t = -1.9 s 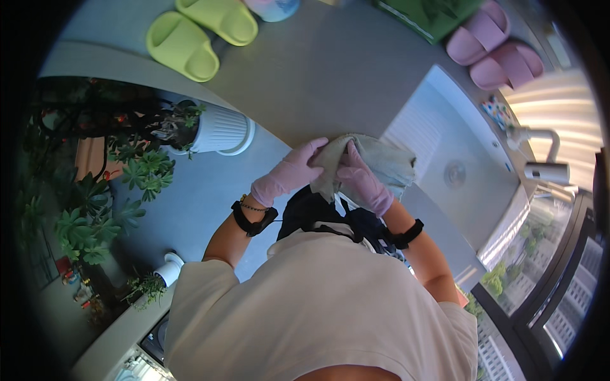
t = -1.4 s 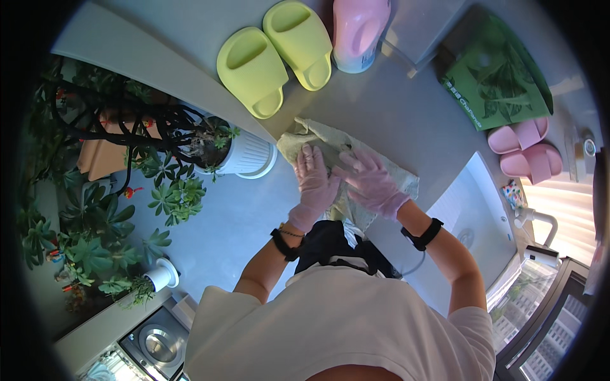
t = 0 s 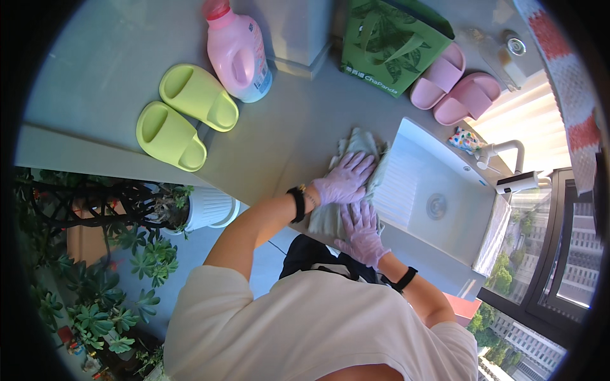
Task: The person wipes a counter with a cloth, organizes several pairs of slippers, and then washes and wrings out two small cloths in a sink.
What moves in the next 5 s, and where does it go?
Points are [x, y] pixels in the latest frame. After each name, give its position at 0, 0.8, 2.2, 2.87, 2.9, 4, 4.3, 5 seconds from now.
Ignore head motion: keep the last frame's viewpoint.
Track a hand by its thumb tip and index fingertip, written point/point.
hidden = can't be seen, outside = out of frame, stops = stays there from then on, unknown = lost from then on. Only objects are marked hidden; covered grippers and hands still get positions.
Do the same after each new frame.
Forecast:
grey-green cleaning cloth: [351, 181] [352, 158] [340, 172] stops
pair of pink slippers: [454, 88] [454, 88] [401, 162] [447, 214] [445, 217] [441, 211] [401, 165] [321, 162]
pair of yellow-green slippers: [185, 116] [185, 116] [185, 116] [240, 140] [253, 145] [337, 173] [262, 175] [231, 192]
left hand: [364, 188]/[373, 164] [365, 186]/[352, 141] [217, 170]/[216, 146] [213, 162]/[233, 128] [226, 168]/[247, 135] [281, 177]/[323, 152] [240, 199]/[269, 171] [321, 187]/[286, 164]
right hand: [337, 241]/[345, 208] [456, 107]/[436, 106] [425, 160]/[406, 148] [457, 227]/[444, 210] [458, 229]/[445, 211] [463, 207]/[443, 190] [430, 165]/[395, 154] [330, 202]/[318, 169]

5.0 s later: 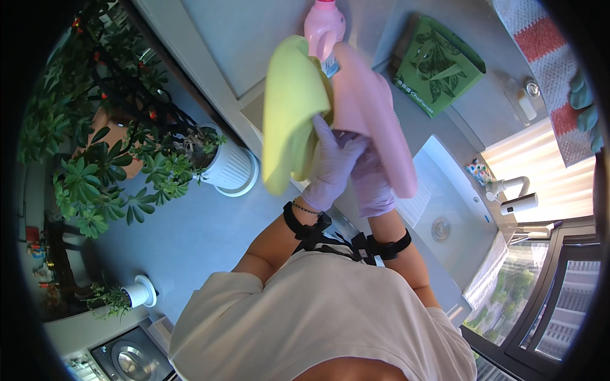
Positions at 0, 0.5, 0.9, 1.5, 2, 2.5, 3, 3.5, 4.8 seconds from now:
grey-green cleaning cloth: [377, 136] [377, 136] [343, 145] [313, 109] [356, 132] stops
pair of pink slippers: [372, 110] [252, 119] [222, 161] [234, 157] [251, 145] [241, 159] [251, 147] stops
pair of yellow-green slippers: [294, 110] [180, 94] [153, 163] [164, 162] [179, 149] [170, 160] [181, 137] stops
pink detergent bottle: [324, 31] [324, 31] [324, 31] [324, 31] [324, 33] [410, 73] [423, 89] [421, 40] [482, 66]
left hand: [365, 132]/[342, 109] [262, 137]/[269, 123] [221, 187]/[220, 175] [230, 188]/[227, 178] [235, 184]/[234, 172] [233, 188]/[232, 174] [243, 181]/[242, 164] [244, 178]/[246, 160] [213, 147]/[247, 121]
right hand: [368, 145]/[364, 123] [364, 169]/[359, 155] [328, 160]/[320, 136] [300, 104]/[305, 87] [321, 54]/[341, 44] [416, 97]/[418, 88] [430, 117]/[431, 112] [469, 76]/[463, 47] [497, 79]/[503, 71]

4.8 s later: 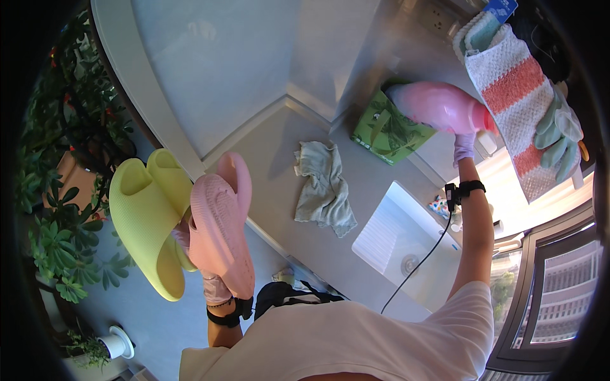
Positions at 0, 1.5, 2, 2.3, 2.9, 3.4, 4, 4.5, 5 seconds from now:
grey-green cleaning cloth: [323, 189] [287, 136] [306, 132] [338, 151] [309, 117] [325, 153] [367, 177] [371, 169] [371, 169]
pair of pink slippers: [223, 222] [197, 234] [191, 234] [189, 232] [184, 255] [189, 250] [249, 196] [302, 133] [303, 99]
pair of yellow-green slippers: [152, 219] [136, 223] [132, 220] [130, 226] [126, 252] [132, 245] [190, 172] [245, 140] [257, 115]
pink detergent bottle: [438, 107] [403, 83] stops
left hand: [185, 226]/[215, 194] [193, 273]/[197, 257] [188, 274]/[193, 259] [188, 272]/[195, 256] [184, 293]/[191, 277] [185, 288]/[195, 271] [217, 216]/[234, 205] [280, 141]/[287, 131] [312, 117]/[298, 107]
right hand: [452, 117]/[459, 107] [276, 146]/[269, 132] [301, 138]/[304, 132] [337, 136]/[339, 131] [304, 130]/[307, 117] [318, 155]/[321, 144] [374, 192]/[360, 179] [312, 212]/[311, 202] [329, 134]/[330, 134]

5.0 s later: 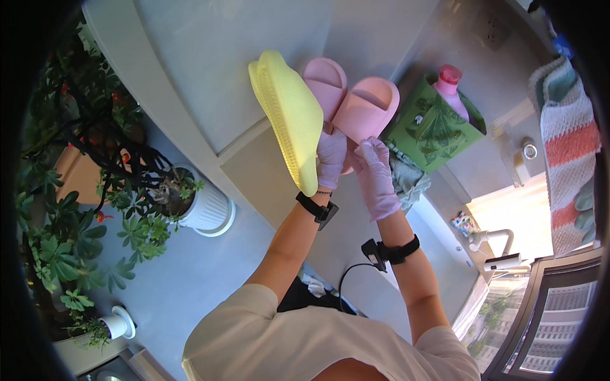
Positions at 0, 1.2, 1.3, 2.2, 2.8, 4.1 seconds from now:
grey-green cleaning cloth: [408, 179] [408, 179] [408, 179] [408, 179] [398, 186] [380, 139]
pair of pink slippers: [348, 105] [343, 110] [342, 110] [337, 92] [329, 92] [329, 92]
pair of yellow-green slippers: [288, 114] [260, 124] [258, 124] [256, 114] stops
pink detergent bottle: [450, 92] [450, 92] [450, 92] [450, 92] [450, 92] [456, 55]
green leaf-print tote bag: [434, 124] [434, 124] [434, 124] [434, 124] [434, 124] [448, 103]
left hand: [351, 121]/[335, 106] [257, 139]/[267, 128] [255, 139]/[266, 127] [264, 139]/[268, 132] [341, 147]/[344, 144] [438, 71]/[430, 67]
right hand: [368, 143]/[368, 141] [377, 119]/[339, 106] [375, 119]/[340, 104] [363, 109]/[342, 101] [387, 183]/[400, 174] [377, 142]/[382, 131]

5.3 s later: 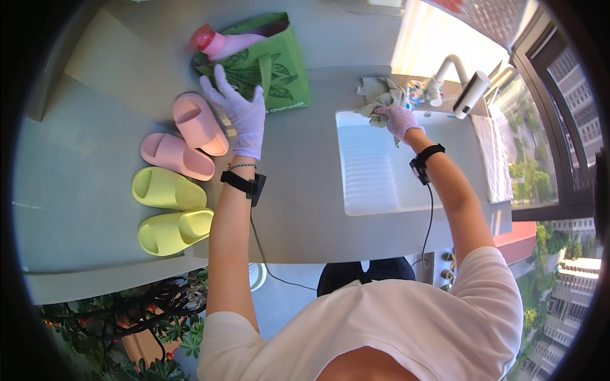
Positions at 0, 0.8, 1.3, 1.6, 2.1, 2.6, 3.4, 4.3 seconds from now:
grey-green cleaning cloth: [383, 100] [424, 172] [435, 185] stops
colourful polka-dot cloth: [417, 91] [405, 88] [437, 144] [413, 141] [411, 148] stops
white cloth: [494, 157] [494, 157] [494, 157] [494, 157] [494, 157] [481, 130] [462, 118] [377, 90]
left hand: [259, 87]/[218, 66] [411, 101]/[405, 90] [424, 139]/[423, 135] [408, 154]/[398, 132] [416, 173]/[409, 164] [428, 171]/[419, 162] [436, 135]/[424, 135] [392, 97]/[385, 87]
right hand: [391, 120]/[379, 112] [431, 190]/[420, 188] [432, 143]/[426, 138] [439, 161]/[441, 148] [471, 158]/[476, 141] [476, 116]/[481, 115] [434, 131]/[428, 117] [446, 158]/[436, 148]

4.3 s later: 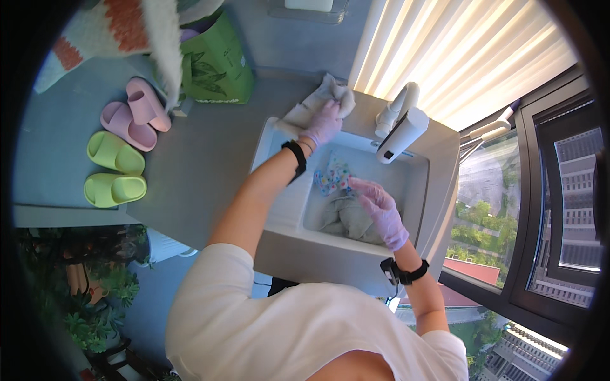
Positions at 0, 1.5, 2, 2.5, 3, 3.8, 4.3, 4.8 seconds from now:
white cloth: [319, 105] [356, 168] [354, 185] [347, 182] [350, 180] [350, 174] [330, 169] [338, 167]
left hand: [340, 115]/[340, 103] [359, 166]/[356, 154] [346, 188]/[336, 175] [334, 168]/[331, 158] [329, 167]/[333, 161] [336, 169]/[344, 163] [302, 176]/[312, 156] [345, 170]/[349, 163]
right hand: [360, 200]/[354, 185] [370, 187]/[386, 174] [371, 186]/[373, 188] [376, 176]/[374, 177] [373, 183]/[372, 181] [364, 189]/[370, 171] [341, 179]/[343, 162] [329, 171]/[352, 144]

